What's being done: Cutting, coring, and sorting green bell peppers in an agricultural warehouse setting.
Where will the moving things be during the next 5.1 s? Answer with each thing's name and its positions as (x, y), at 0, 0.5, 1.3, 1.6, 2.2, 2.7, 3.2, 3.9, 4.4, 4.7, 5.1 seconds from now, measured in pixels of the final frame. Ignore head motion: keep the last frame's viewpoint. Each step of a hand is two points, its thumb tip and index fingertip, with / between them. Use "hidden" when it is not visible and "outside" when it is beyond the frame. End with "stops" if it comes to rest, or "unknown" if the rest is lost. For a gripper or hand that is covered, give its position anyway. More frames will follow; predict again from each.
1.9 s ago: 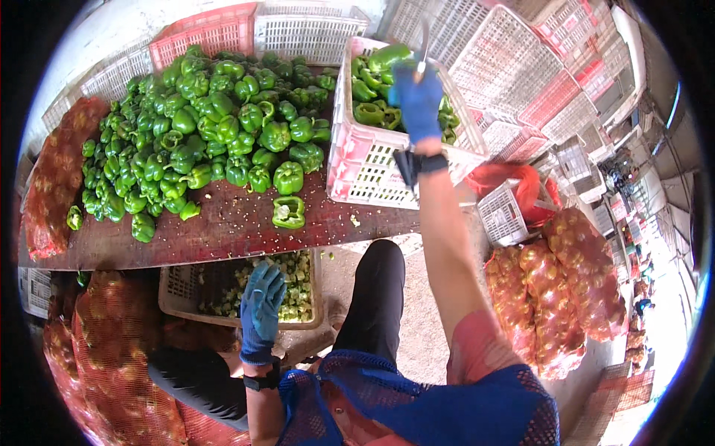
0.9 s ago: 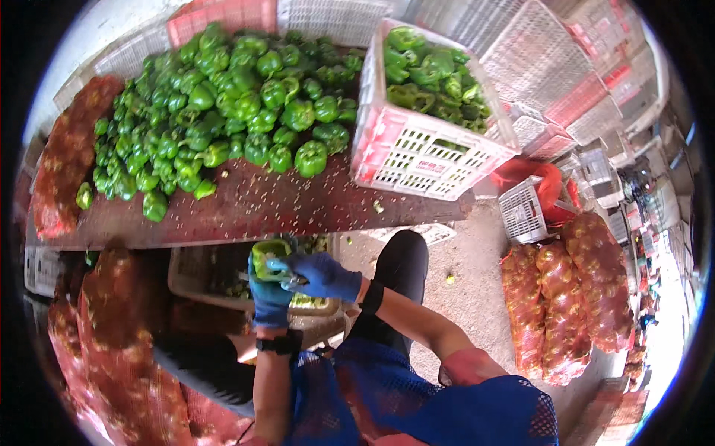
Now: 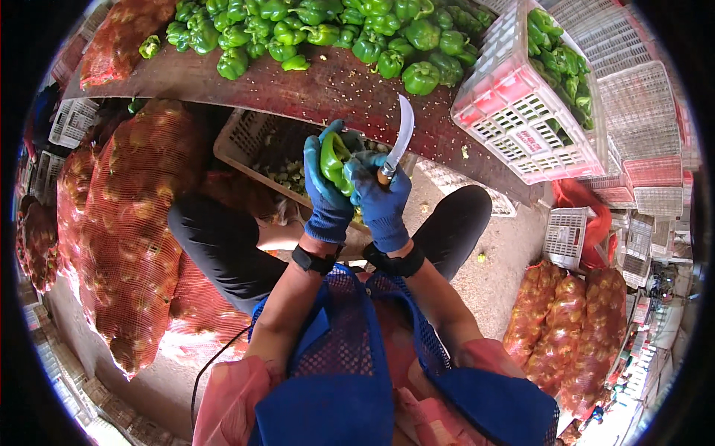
curved knife: (400, 145) (417, 144) (595, 50) (559, 73) (586, 91) (575, 82) (549, 61) (544, 94) (555, 57) (555, 51) (555, 107)
green pepper half: (335, 163) (322, 167) (373, 85) (372, 57) (550, 84) hidden hidden hidden hidden hidden hidden
pale pepper core: hidden (382, 133) (418, 99) stops
left hand: (310, 142)/(343, 124) (293, 147)/(323, 131) (358, 62)/(385, 61) (365, 40)/(386, 45) (542, 98)/(539, 81) (524, 44)/(537, 34) (522, 55)/(530, 36) (540, 89)/(525, 69) (534, 51)/(533, 32) (537, 48)/(537, 31) (552, 98)/(547, 74)
right hand: (348, 172)/(361, 164) (379, 150)/(391, 138) (585, 55)/(585, 50) (551, 77)/(553, 76) (581, 91)/(580, 92) (572, 81)/(577, 79) (550, 72)/(557, 61) (548, 105)/(553, 89) (555, 65)/(564, 58) (556, 60)/(563, 52) (555, 114)/(562, 100)

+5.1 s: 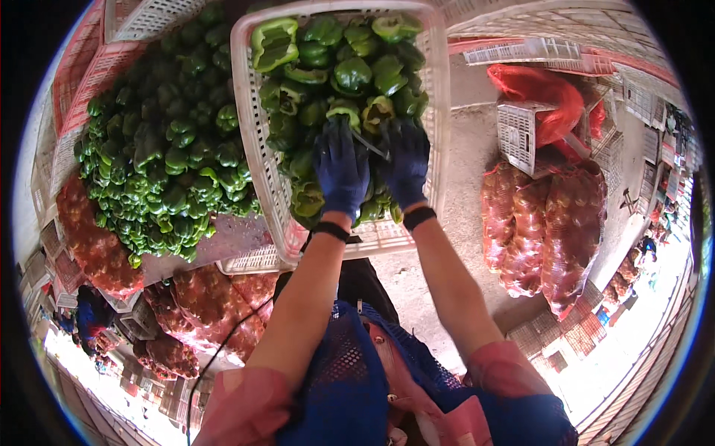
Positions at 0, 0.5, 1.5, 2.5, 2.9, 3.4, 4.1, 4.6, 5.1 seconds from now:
curved knife: (374, 148) (394, 136) (224, 144) (257, 255) (402, 284) (158, 215) (160, 283) (306, 235) (246, 239)
whole green pepper: hidden hidden hidden (187, 252) (216, 230) (213, 235) (212, 222) (237, 235) (240, 230)
dark green pepper piece: hidden hidden hidden hidden hidden (161, 212) (166, 247) hidden hidden
left hand: (362, 148)/(343, 119) (333, 146)/(310, 119) (215, 261)/(207, 254) (193, 251)/(183, 245) (230, 231)/(205, 229) (226, 236)/(204, 231) (226, 225)/(209, 221) (235, 238)/(221, 230) (236, 236)/(228, 229)
right hand: (381, 149)/(387, 120) (380, 145)/(391, 120) (228, 159)/(230, 144) (248, 254)/(247, 248) (371, 260)/(392, 253) (170, 219)/(165, 209) (181, 246)/(175, 218) (301, 236)/(295, 228) (254, 247)/(257, 242)

